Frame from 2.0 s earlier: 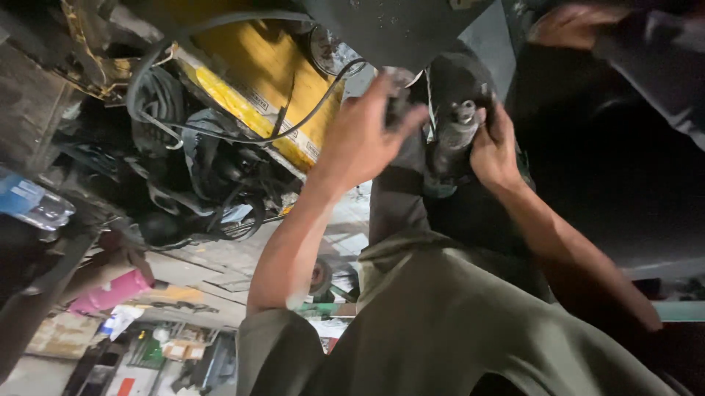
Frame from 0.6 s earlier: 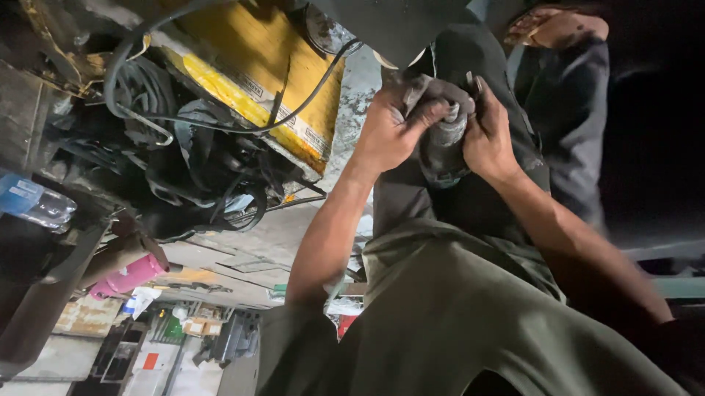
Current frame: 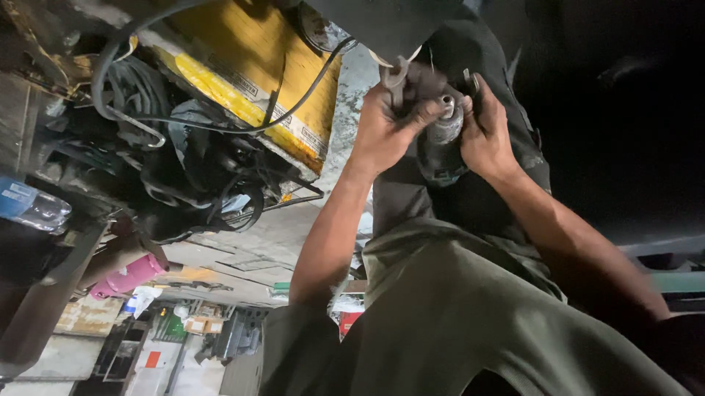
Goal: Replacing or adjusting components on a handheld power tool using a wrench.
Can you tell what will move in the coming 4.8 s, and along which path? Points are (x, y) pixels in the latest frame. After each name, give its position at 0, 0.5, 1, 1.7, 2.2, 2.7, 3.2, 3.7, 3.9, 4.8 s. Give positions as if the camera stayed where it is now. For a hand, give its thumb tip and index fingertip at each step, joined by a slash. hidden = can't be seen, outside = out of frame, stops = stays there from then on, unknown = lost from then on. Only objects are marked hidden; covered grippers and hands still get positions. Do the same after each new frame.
teal and grey die grinder: (442, 141) (439, 143) (434, 145) (435, 144) (439, 143) (437, 146) (439, 148) (438, 148) (430, 143) (369, 116)
open-end steel wrench: (395, 86) (399, 89) (397, 86) (394, 79) (412, 76) (417, 95) (402, 80) (399, 71) (403, 74) (331, 15)
silver collet nut: (447, 102) (446, 104) (438, 104) (442, 105) (445, 104) (444, 110) (445, 100) (445, 98) (436, 96) (399, 36)
left hand: (440, 100)/(439, 85) (444, 107)/(442, 93) (441, 117)/(432, 92) (439, 115)/(433, 98) (439, 114)/(433, 100) (444, 116)/(444, 108) (455, 118)/(437, 75) (451, 112)/(435, 89) (436, 111)/(426, 65) (365, 38)/(374, 21)
right hand: (462, 97)/(469, 73) (461, 99)/(466, 76) (456, 104)/(465, 78) (458, 106)/(466, 81) (462, 103)/(468, 79) (462, 112)/(473, 85) (461, 103)/(469, 78) (462, 100)/(468, 73) (455, 96)/(454, 75) (448, 77)/(445, 66)

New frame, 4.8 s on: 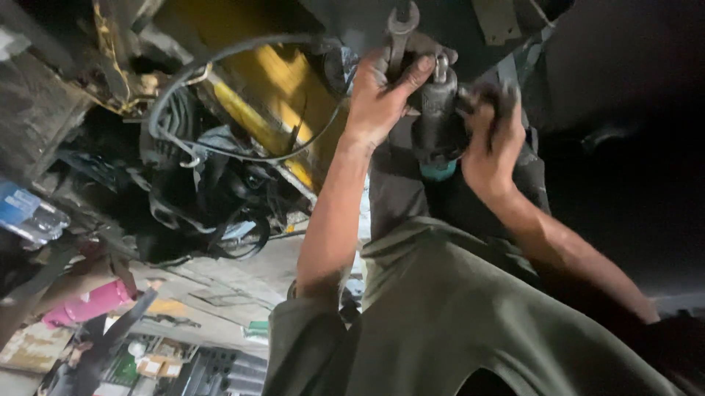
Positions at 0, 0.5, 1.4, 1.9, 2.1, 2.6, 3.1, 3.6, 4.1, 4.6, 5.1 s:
teal and grey die grinder: (438, 123) (445, 125) (447, 129) (466, 127) stops
open-end steel wrench: (399, 40) (393, 54) (428, 33) (419, 42) (419, 48) (407, 62) (437, 93) (438, 57) (460, 52) (479, 59) (488, 68)
open-end steel wrench: (494, 124) (500, 131) (485, 138) (546, 81) (562, 73) (545, 88) (527, 95) (592, 83) (525, 93) (534, 91) (594, 74)
silver collet nut: (441, 68) (449, 67) (460, 69) (439, 62) (440, 72) (442, 99) (478, 125) (533, 101) (480, 115) (489, 107) (534, 86)
pink grinding stone bit: hidden (466, 124) (455, 130) (498, 86) (504, 73) (485, 98) (495, 113) (553, 95) (498, 106) (506, 101) (551, 83)
left hand: (428, 62)/(433, 50) (439, 75)/(434, 55) (469, 78)/(453, 66) (442, 69)/(443, 54) (441, 76)/(445, 65) (453, 126)/(421, 40) (469, 140)/(449, 83) (465, 77)/(458, 58) (475, 71)/(475, 59) (477, 76)/(473, 50) (484, 84)/(473, 63)
right hand: (486, 106)/(481, 97) (488, 119)/(481, 107) (472, 128)/(480, 114) (519, 90)/(513, 82) (522, 79)/(525, 68) (498, 105)/(502, 89) (501, 122)/(491, 117) (556, 102)/(542, 105) (502, 111)/(487, 105) (510, 103)/(493, 100) (559, 83)/(544, 85)

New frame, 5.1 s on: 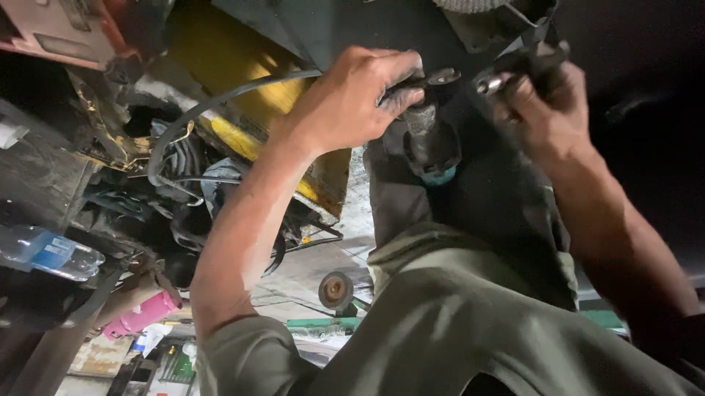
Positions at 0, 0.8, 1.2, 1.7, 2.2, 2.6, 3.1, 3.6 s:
open-end steel wrench: (424, 81) (417, 74) (358, 87) (316, 246) outside (314, 334) (339, 325) (337, 317)
open-end steel wrench: (546, 64) (477, 94) (490, 84) (467, 224) outside (450, 339) (447, 297) (455, 302)
silver collet nut: (488, 85) (436, 123) (444, 119) (397, 249) (358, 378) (381, 325) (393, 307) (388, 314)
pink grinding stone bit: (504, 79) (451, 113) (460, 107) (420, 239) (409, 287) (401, 323) (412, 292) (412, 297)
small steel collet: (417, 95) (413, 101) (402, 99) (387, 188) (372, 277) (360, 349) (376, 324) (367, 333)
left hand: (423, 98)/(409, 79) (414, 94)/(406, 63) (385, 107)/(382, 92) (352, 269)/(351, 242) outside/(318, 393) (347, 368)/(341, 320) (374, 321)/(365, 319) (346, 344)/(381, 312)
right hand: (511, 79)/(500, 81) (456, 116)/(445, 113) (466, 117)/(452, 116) (427, 262)/(412, 229) (385, 370)/(380, 364) (399, 349)/(397, 306) (414, 297)/(413, 290) (407, 307)/(414, 290)

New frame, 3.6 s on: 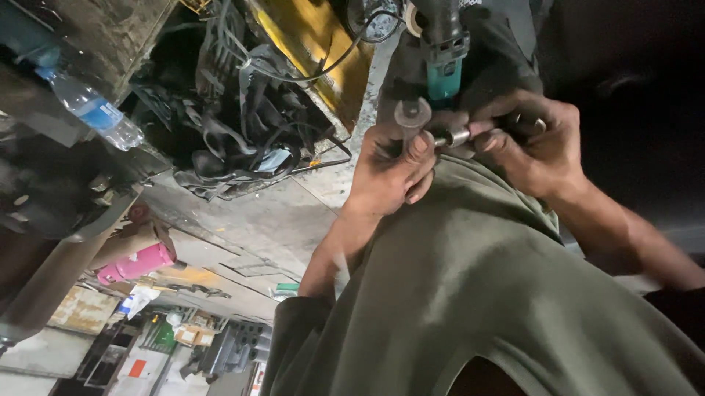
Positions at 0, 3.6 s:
open-end steel wrench: (411, 125) outside
left hand: (424, 141)/(453, 130) outside

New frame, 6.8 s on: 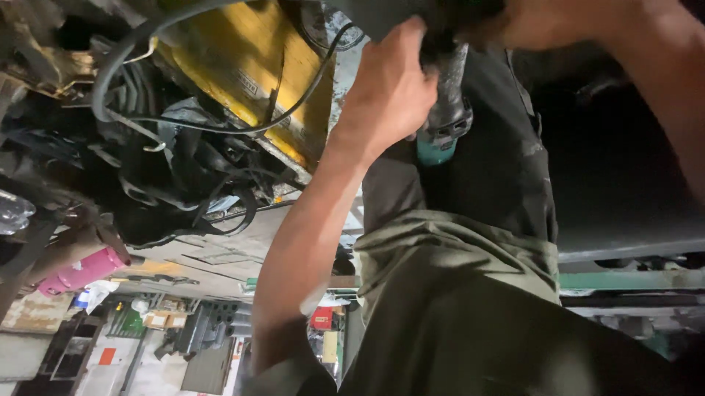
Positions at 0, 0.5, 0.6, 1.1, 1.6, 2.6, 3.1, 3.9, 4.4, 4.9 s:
teal and grey die grinder: (445, 108) (450, 106) (448, 105) (449, 106) (449, 105) (458, 109) (464, 107) (470, 107) stops
open-end steel wrench: hidden hidden hidden (475, 10) (484, 4) (494, 0) outside outside outside outside
left hand: (429, 68)/(418, 37) (432, 74)/(421, 44) (431, 75)/(420, 45) (429, 76)/(415, 37) (441, 59)/(431, 48) (461, 52)/(455, 42) (463, 52)/(456, 37) (469, 48)/(459, 38) (473, 50)/(468, 37) (470, 48)/(463, 43)
right hand: (477, 48)/(485, 17) (479, 44)/(479, 11) (484, 44)/(482, 15) (473, 41)/(465, 5) (494, 28)/(462, 3) (488, 43)/outside (489, 33)/(492, 4) (484, 43)/(476, 0) (486, 38)/(487, 8) (485, 41)/(475, 0)

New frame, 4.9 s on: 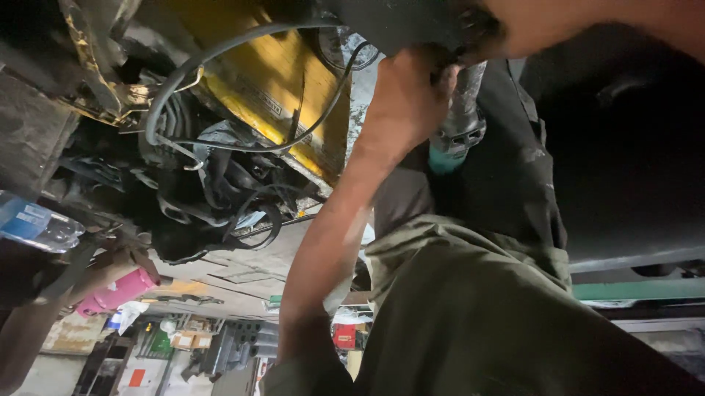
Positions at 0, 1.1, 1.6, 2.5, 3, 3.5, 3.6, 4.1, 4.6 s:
teal and grey die grinder: (459, 121) (467, 118) (471, 119) (459, 119) (462, 118) (461, 157) (451, 170) (458, 193) (450, 201)
open-end steel wrench: hidden hidden hidden hidden hidden (434, 141) (437, 190) (449, 236) (445, 250)
open-end steel wrench: (471, 20) hidden hidden (505, 47) (509, 44) (479, 122) (497, 170) (498, 218) (486, 235)
silver collet nut: hidden hidden hidden (468, 55) hidden hidden hidden (468, 214) (458, 221)
left hand: (456, 65)/(450, 61) (465, 65)/(460, 62) (467, 67)/(463, 65) (438, 86)/(440, 65) (445, 93)/(434, 46) (456, 145)/(441, 107) (446, 199)/(455, 187) (460, 249)/(459, 238) (450, 241)/(453, 234)
right hand: (473, 57)/(461, 22) (481, 57)/(478, 25) (482, 58)/(492, 29) (531, 69)/(527, 43) (513, 61)/(507, 44) (512, 144)/(516, 139) (513, 191)/(524, 179) (493, 240)/(491, 233) (467, 241)/(458, 251)

